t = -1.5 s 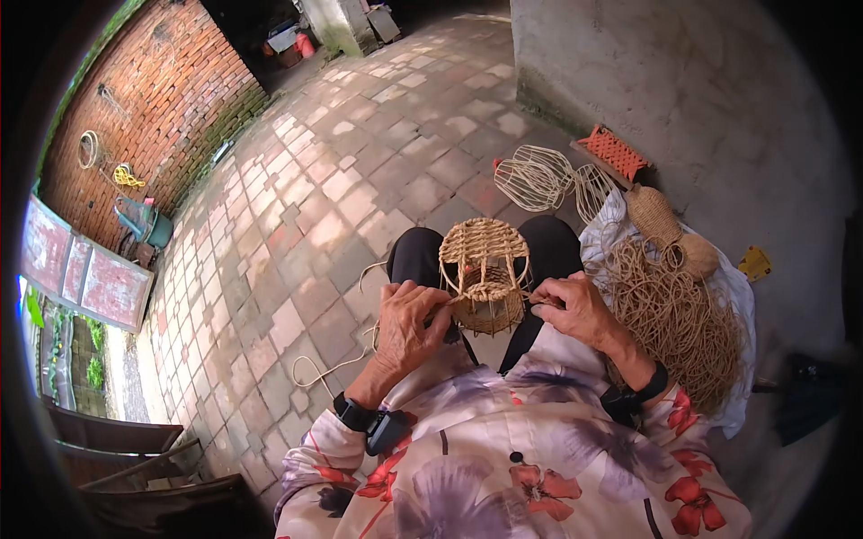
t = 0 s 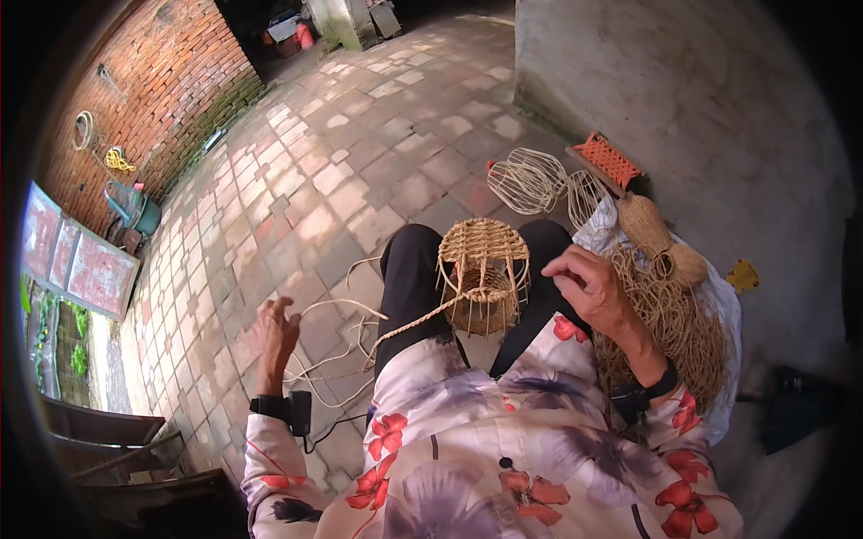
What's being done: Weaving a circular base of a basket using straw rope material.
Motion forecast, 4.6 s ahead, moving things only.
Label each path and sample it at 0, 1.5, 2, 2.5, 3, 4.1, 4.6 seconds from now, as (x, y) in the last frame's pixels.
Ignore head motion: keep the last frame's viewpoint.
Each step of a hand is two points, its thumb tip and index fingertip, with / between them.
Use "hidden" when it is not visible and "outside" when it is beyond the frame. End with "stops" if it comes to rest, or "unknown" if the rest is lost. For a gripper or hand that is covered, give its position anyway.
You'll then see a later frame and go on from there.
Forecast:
straw weaving rope: (382, 334) (447, 320) (444, 318) (446, 320) (441, 315) stops
left hand: (296, 310)/(293, 302) (438, 325)/(431, 331) (436, 321)/(430, 327) (437, 329)/(432, 334) (427, 320)/(424, 328) stops
right hand: (555, 280)/(548, 275) (506, 299)/(478, 258) (506, 301)/(491, 261) (522, 276)/(510, 267) (512, 293)/(505, 293) (512, 293)/(510, 284) (509, 302)/(510, 298)

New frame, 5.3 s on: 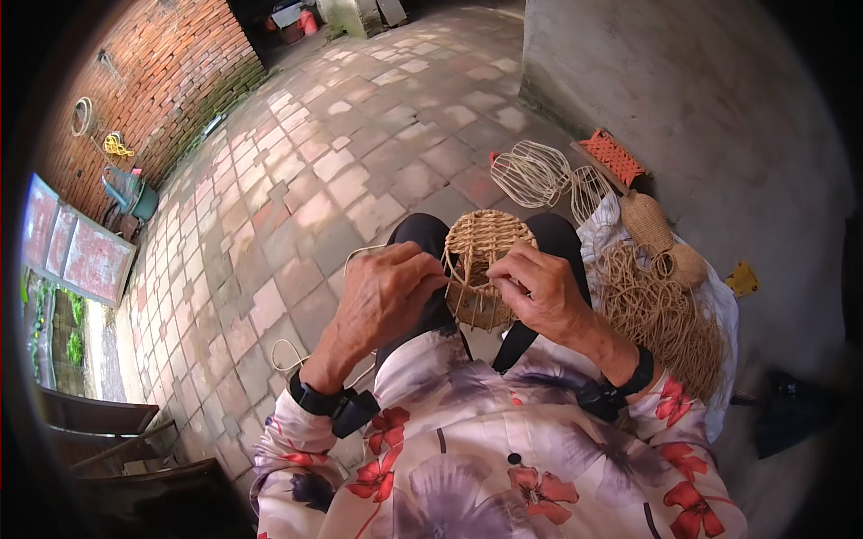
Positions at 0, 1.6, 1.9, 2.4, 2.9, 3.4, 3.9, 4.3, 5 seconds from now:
straw weaving rope: (450, 280) (393, 276) (389, 275) (393, 284) (400, 274) (546, 271) (515, 215) (395, 312) (409, 296)
left hand: (440, 282)/(433, 278) (464, 320)/(462, 311) (451, 311)/(452, 304) (449, 313)/(448, 288) (441, 316)/(439, 312) (416, 293)/(402, 300) (400, 280)/(387, 292) (237, 348)/(226, 349) (350, 306)/(346, 306)
right hand: (501, 283)/(496, 275) (485, 318)/(476, 314) (497, 283)/(492, 272) (477, 270)/(484, 258) (549, 260)/(548, 266) (610, 245)/(603, 261) (578, 255)/(573, 273) (666, 219)/(654, 240) (629, 228)/(617, 232)

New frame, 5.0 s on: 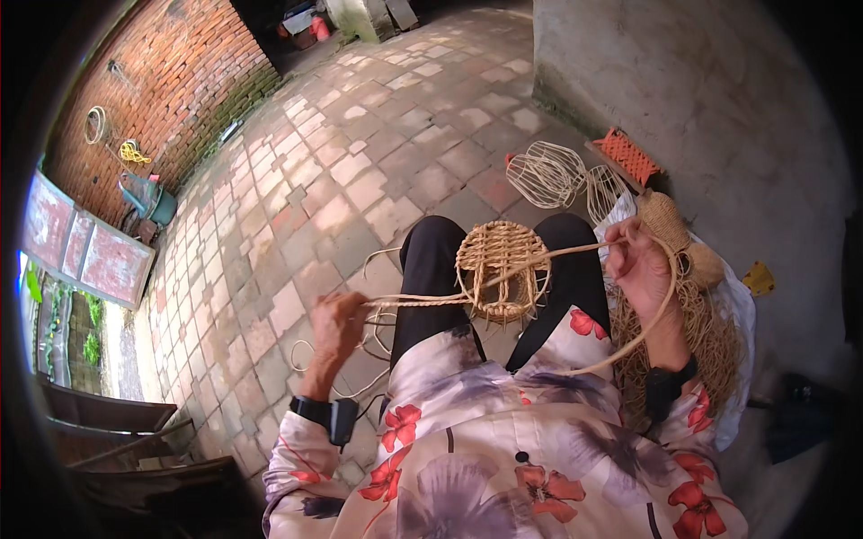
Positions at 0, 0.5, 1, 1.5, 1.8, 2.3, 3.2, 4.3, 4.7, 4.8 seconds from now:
partly woven straw basket: (503, 271) (479, 272) (501, 270) (506, 268) (504, 269) (494, 265) (500, 265) stops
straw weaving rope: (421, 299) (385, 340) (432, 316) (379, 330) (375, 334) (424, 286) (414, 297) (436, 292) (553, 291) (558, 292)
left hand: (364, 310)/(361, 309) (258, 431)/(253, 423) (442, 353)/(445, 343) (481, 300)/(480, 291) (472, 310)/(487, 296) (485, 316)/(490, 300) (497, 320)/(496, 312) (498, 319)/(500, 300) (485, 320)/(484, 298) (467, 322)/(463, 303)
right hand: (636, 227)/(625, 231) (506, 294)/(508, 273) (512, 298)/(526, 295) (538, 284)/(554, 287) (541, 272)/(555, 273) (502, 265)/(497, 249) (520, 293)/(496, 231) (532, 293)/(533, 283) (624, 291)/(627, 287) (667, 299)/(668, 299)

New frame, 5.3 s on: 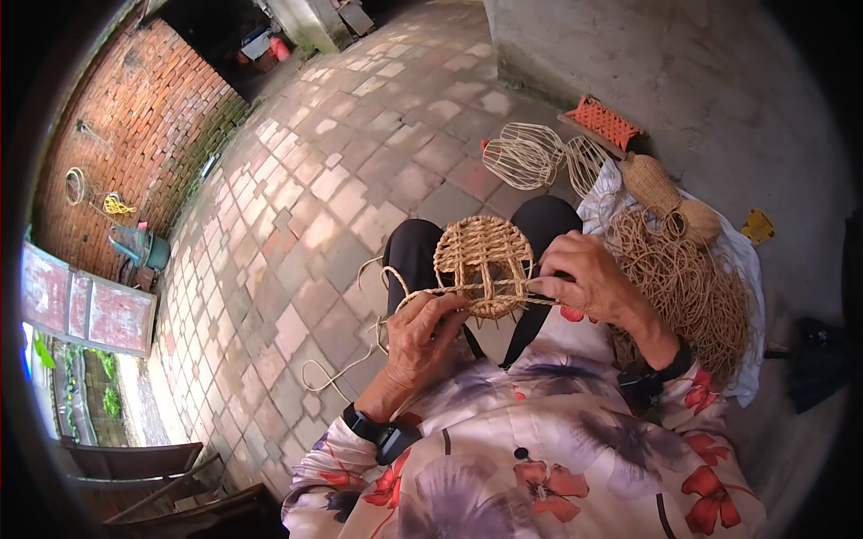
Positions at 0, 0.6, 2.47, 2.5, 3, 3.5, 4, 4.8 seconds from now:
straw weaving rope: (519, 283) (554, 282) (520, 290) (519, 290) (516, 287) (489, 235) (597, 267) (542, 288)
left hand: (460, 317)/(460, 301) (422, 303)/(420, 294) (493, 289)/(509, 251) (491, 291)/(515, 252) (496, 287)/(527, 256) (465, 179)/(489, 173) (174, 214)/(156, 203) (481, 309)/(479, 285)
right hand: (544, 281)/(554, 268) (628, 254)/(631, 250) (509, 300)/(523, 298) (508, 300)/(523, 299) (516, 297)/(531, 294) (500, 286)/(509, 279) (783, 191)/(781, 217) (568, 274)/(567, 263)

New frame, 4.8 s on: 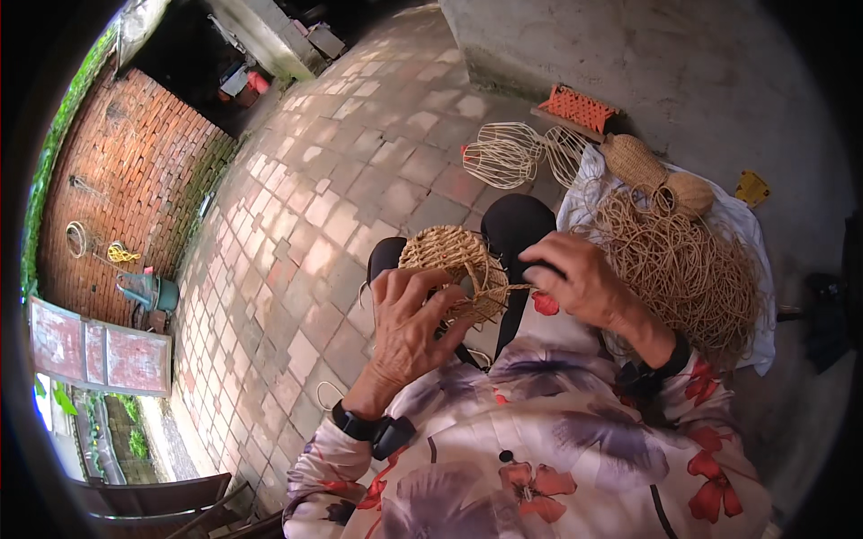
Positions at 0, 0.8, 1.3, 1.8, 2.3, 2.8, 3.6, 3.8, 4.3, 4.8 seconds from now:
straw weaving rope: (516, 287) (499, 305) (484, 303) (489, 292) (454, 281) (437, 261) (352, 365) stops
left hand: (459, 315)/(452, 292) (476, 304)/(471, 288) (464, 285)/(497, 251) (471, 282)/(499, 258) (444, 280)/(449, 267) (412, 244)/(415, 238) (435, 316)/(451, 310) (437, 310)/(447, 307) (441, 321)/(448, 296) (430, 300)/(417, 284)
right hand: (543, 270)/(541, 259) (503, 316)/(516, 316) (496, 310)/(505, 307) (493, 300)/(503, 290) (482, 300)/(478, 284) (439, 242)/(438, 222) (471, 292)/(467, 293) (472, 293)/(461, 293) (448, 286)/(439, 280) (424, 294)/(421, 293)

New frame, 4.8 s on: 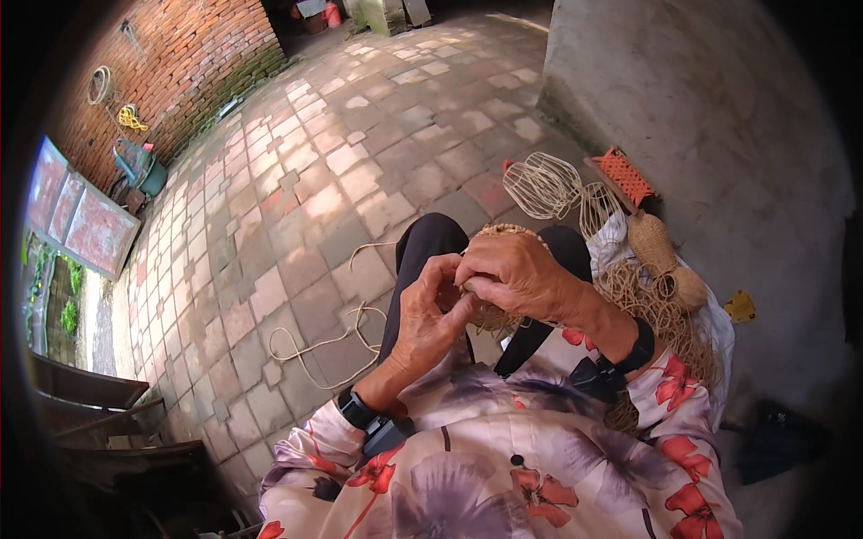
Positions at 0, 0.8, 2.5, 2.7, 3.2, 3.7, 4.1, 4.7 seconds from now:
straw weaving rope: (357, 326) (445, 283) (420, 263) (374, 273) (453, 278) (393, 280) (456, 277) (393, 281)
left hand: (470, 289)/(464, 269) (430, 282)/(427, 281) (383, 262)/(376, 260) (244, 271)/(242, 263) (435, 282)/(441, 278) (246, 265)/(244, 259) (442, 283)/(446, 278) (199, 321)/(196, 318)
right hand: (473, 282)/(470, 280) (543, 342)/(553, 330) unknown

